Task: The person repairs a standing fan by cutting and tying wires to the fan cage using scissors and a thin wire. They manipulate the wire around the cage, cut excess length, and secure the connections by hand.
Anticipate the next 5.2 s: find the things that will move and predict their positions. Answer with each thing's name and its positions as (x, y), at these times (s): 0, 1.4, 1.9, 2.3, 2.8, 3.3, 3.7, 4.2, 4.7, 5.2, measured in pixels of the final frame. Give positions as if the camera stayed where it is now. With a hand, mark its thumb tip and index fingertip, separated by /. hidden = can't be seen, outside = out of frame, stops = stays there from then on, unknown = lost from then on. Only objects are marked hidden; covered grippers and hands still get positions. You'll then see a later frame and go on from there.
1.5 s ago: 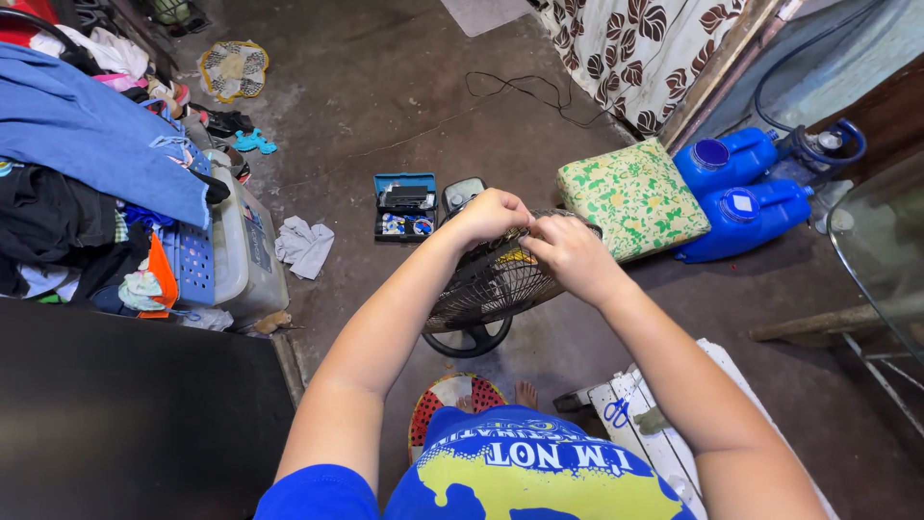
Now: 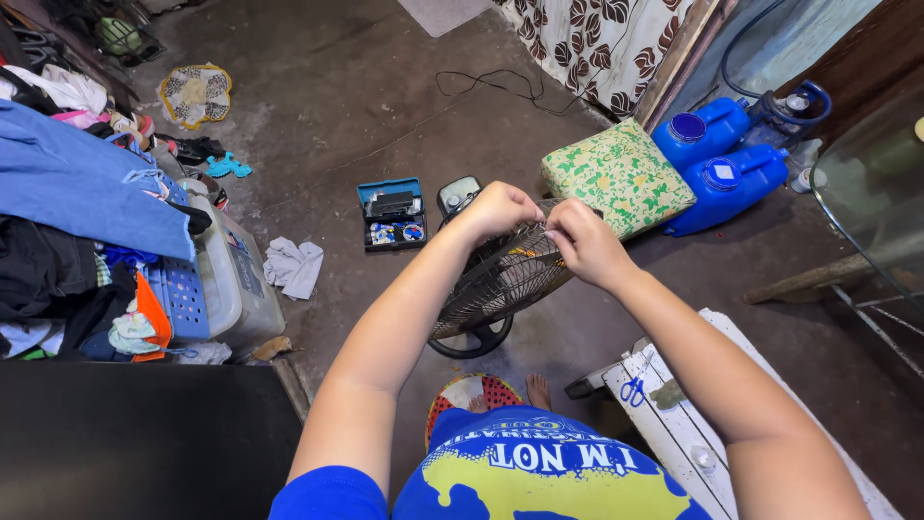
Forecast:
black standing fan: (498, 282) (471, 272) (469, 274) (470, 274) (470, 271) (471, 268) (472, 269) (472, 270) (471, 269) (491, 264)
short thin tie wire: (544, 222) (535, 217) (533, 219) (531, 223) (531, 220) (533, 216) (527, 221) (531, 219) (528, 215) (508, 225)
left hand: (537, 216)/(536, 219) (536, 227)/(531, 223) (528, 229)/(524, 223) (528, 231)/(522, 227) (522, 229)/(514, 230) (520, 231)/(512, 231) (523, 230)/(515, 231) (520, 231)/(516, 229) (525, 228)/(512, 231) (482, 258)/(472, 249)
right hand: (550, 236)/(554, 228) (538, 223)/(536, 192) (538, 221)/(544, 215) (533, 229)/(537, 223) (541, 222)/(550, 219) (557, 207)/(557, 206) (533, 226)/(539, 223) (539, 221)/(543, 215) (540, 219)/(542, 216) (543, 231)/(552, 222)

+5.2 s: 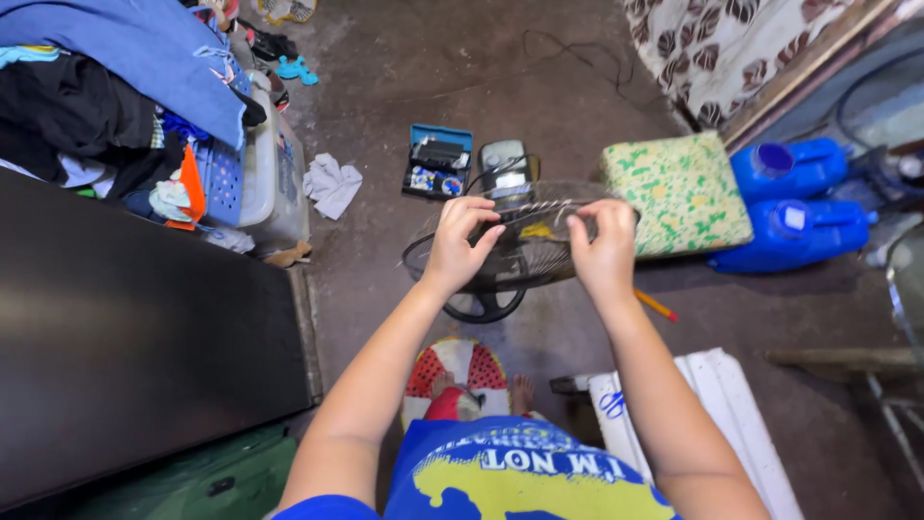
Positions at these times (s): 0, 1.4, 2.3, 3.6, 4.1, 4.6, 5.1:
black standing fan: (514, 243) (535, 240) (541, 243) (498, 224) stops
blue-handled scissors: (614, 402) (614, 402) (614, 402) (617, 403) (662, 492) outside outside
long thin tie wire: hidden hidden hidden (707, 494) (707, 494) (700, 491) (742, 476)
left hand: (501, 230)/(494, 218) (467, 291)/(452, 226) (472, 300)/(448, 239) (615, 429)/(609, 396) (655, 508)/(662, 496) (681, 474)/(684, 473) (740, 510)/(745, 494)
right hand: (572, 222)/(583, 216) (509, 250)/(520, 246) (515, 293)/(523, 280) (663, 497)/(662, 490) (662, 484)/(654, 481) outside outside

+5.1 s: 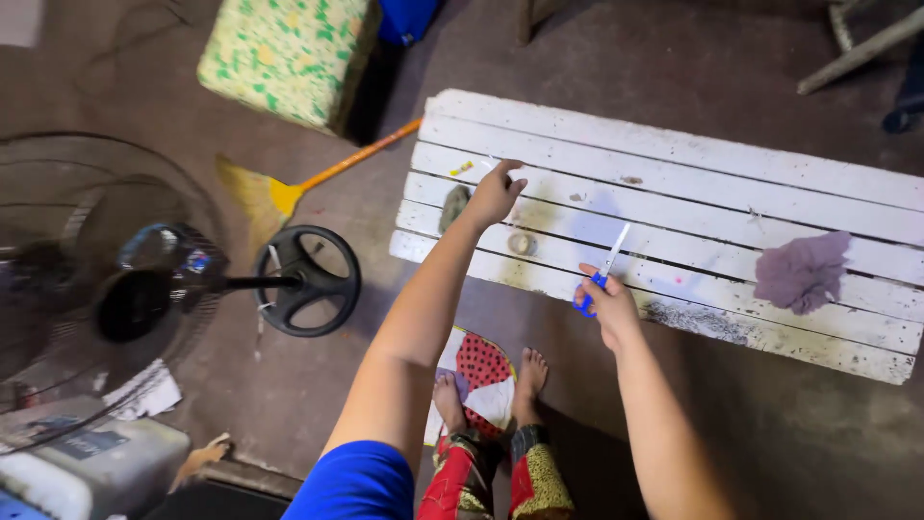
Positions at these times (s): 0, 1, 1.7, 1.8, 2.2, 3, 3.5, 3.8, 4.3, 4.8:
blue-handled scissors: (601, 276) (527, 291) (504, 235) (504, 241) (518, 226) (537, 262) (583, 225) (584, 238) (576, 215) (570, 223)
long thin tie wire: (498, 163) (528, 265) (480, 265) (457, 238) (482, 230) (517, 219) (518, 161) (491, 145) (493, 158) (488, 179)
left hand: (524, 183)/(519, 168) (525, 211)/(541, 176) (457, 209)/(486, 162) (423, 190)/(446, 145) (372, 218)/(337, 236) (517, 224)/(518, 241) (513, 176)/(512, 177) (490, 163)/(481, 162) (481, 149)/(490, 147) (476, 148)/(488, 143)
right hand: (584, 282)/(579, 269) (572, 279)/(491, 295) (532, 226)/(496, 248) (528, 234)/(493, 252) (506, 241)/(504, 246) (587, 273)/(518, 287) (559, 227)/(561, 238) (562, 248)/(587, 262) (558, 230)/(580, 222) (555, 213)/(564, 207)

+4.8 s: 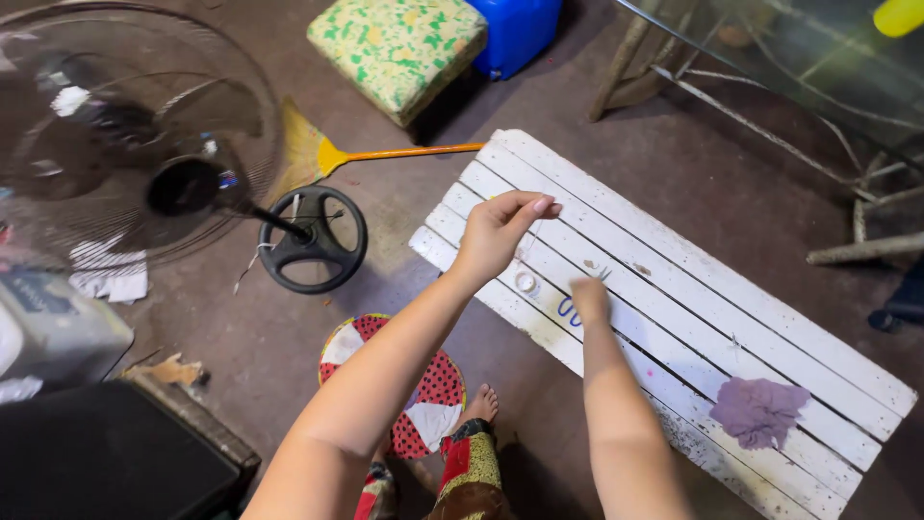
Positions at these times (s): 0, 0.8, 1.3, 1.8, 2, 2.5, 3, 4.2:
black standing fan: (123, 144) (123, 144) (123, 144) (123, 144) (123, 144) (123, 144) (103, 138) (61, 56)
long thin tie wire: (537, 231) (316, 265) (107, 330) (113, 291) (141, 236) (173, 178) (173, 136) hidden
left hand: (540, 203)/(550, 204) (311, 274)/(322, 278) (106, 298)/(148, 277) (101, 305)/(134, 313) (151, 264)/(178, 273) (127, 174)/(137, 176) outside outside
right hand: (563, 284)/(573, 283) (292, 253)/(314, 286) outside/(38, 364) (87, 260)/(139, 275) (121, 171)/(126, 206) (185, 100)/(174, 111) (171, 105)/(163, 107) (175, 165)/(187, 166)

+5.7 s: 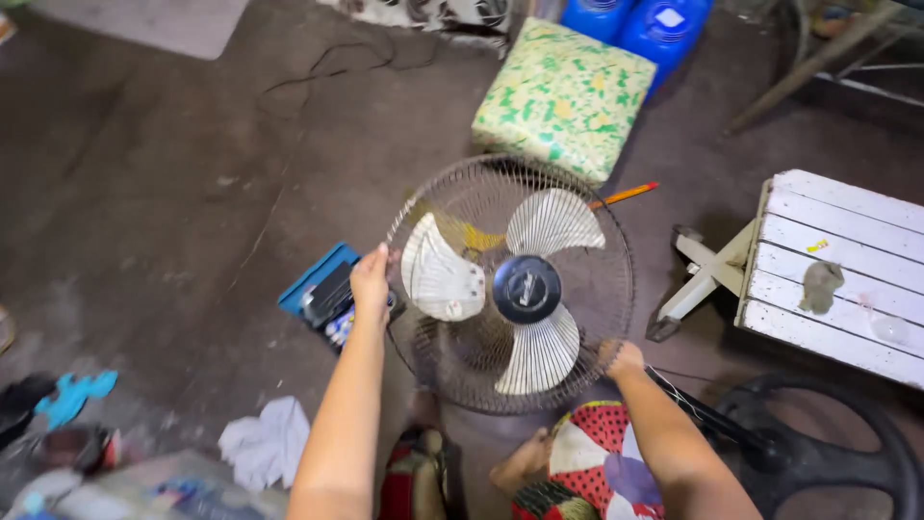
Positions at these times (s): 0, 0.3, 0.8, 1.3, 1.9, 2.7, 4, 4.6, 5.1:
black standing fan: (513, 286) (529, 272) (519, 257) (509, 251) (513, 243) (513, 234) (514, 240) stops
left hand: (382, 248)/(393, 251) (418, 231)/(431, 238) (434, 221)/(439, 227) (422, 224)/(426, 231) (577, 316)/(577, 301) (575, 303)/(582, 292) (576, 295)/(592, 286) stops
right hand: (595, 354)/(597, 352) (600, 339)/(604, 338) (592, 319)/(598, 314) (596, 285)/(584, 287) (593, 283)/(592, 286) (598, 294)/(596, 289) (594, 285)/(599, 273) stops

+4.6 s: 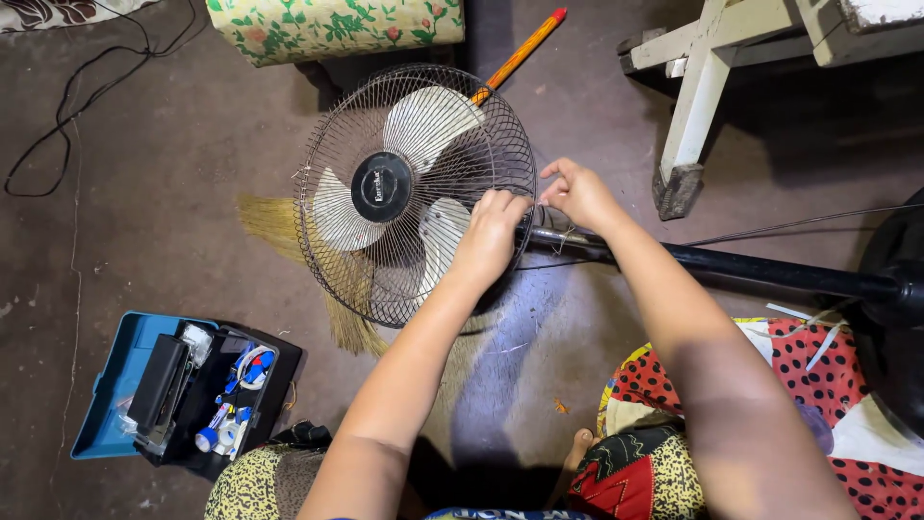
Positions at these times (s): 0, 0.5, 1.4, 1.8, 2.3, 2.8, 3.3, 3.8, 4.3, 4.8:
black standing fan: (413, 195) (415, 195) (413, 204) (413, 203) (413, 204) (411, 207) (403, 213) (397, 200) (389, 190) (390, 187)
long thin tie wire: (546, 217) (548, 216) (541, 225) (537, 222) (545, 229) (546, 225) (529, 228) (523, 227) (510, 224) (508, 217)
left hand: (510, 223)/(529, 202) (509, 227)/(528, 204) (527, 216)/(518, 208) (526, 221)/(518, 211) (531, 220)/(523, 211) (528, 217)/(519, 219) (516, 220)/(507, 225) (511, 217)/(506, 224) (502, 227)/(497, 221) (505, 234)/(493, 216)
right hand: (547, 199)/(545, 179) (541, 197)/(540, 180) (543, 205)/(542, 191) (540, 203)/(536, 190) (540, 204)/(539, 194) (540, 206)/(534, 181) (520, 212)/(511, 178) (517, 211)/(510, 184) (514, 211)/(511, 192) (515, 208)/(514, 191)

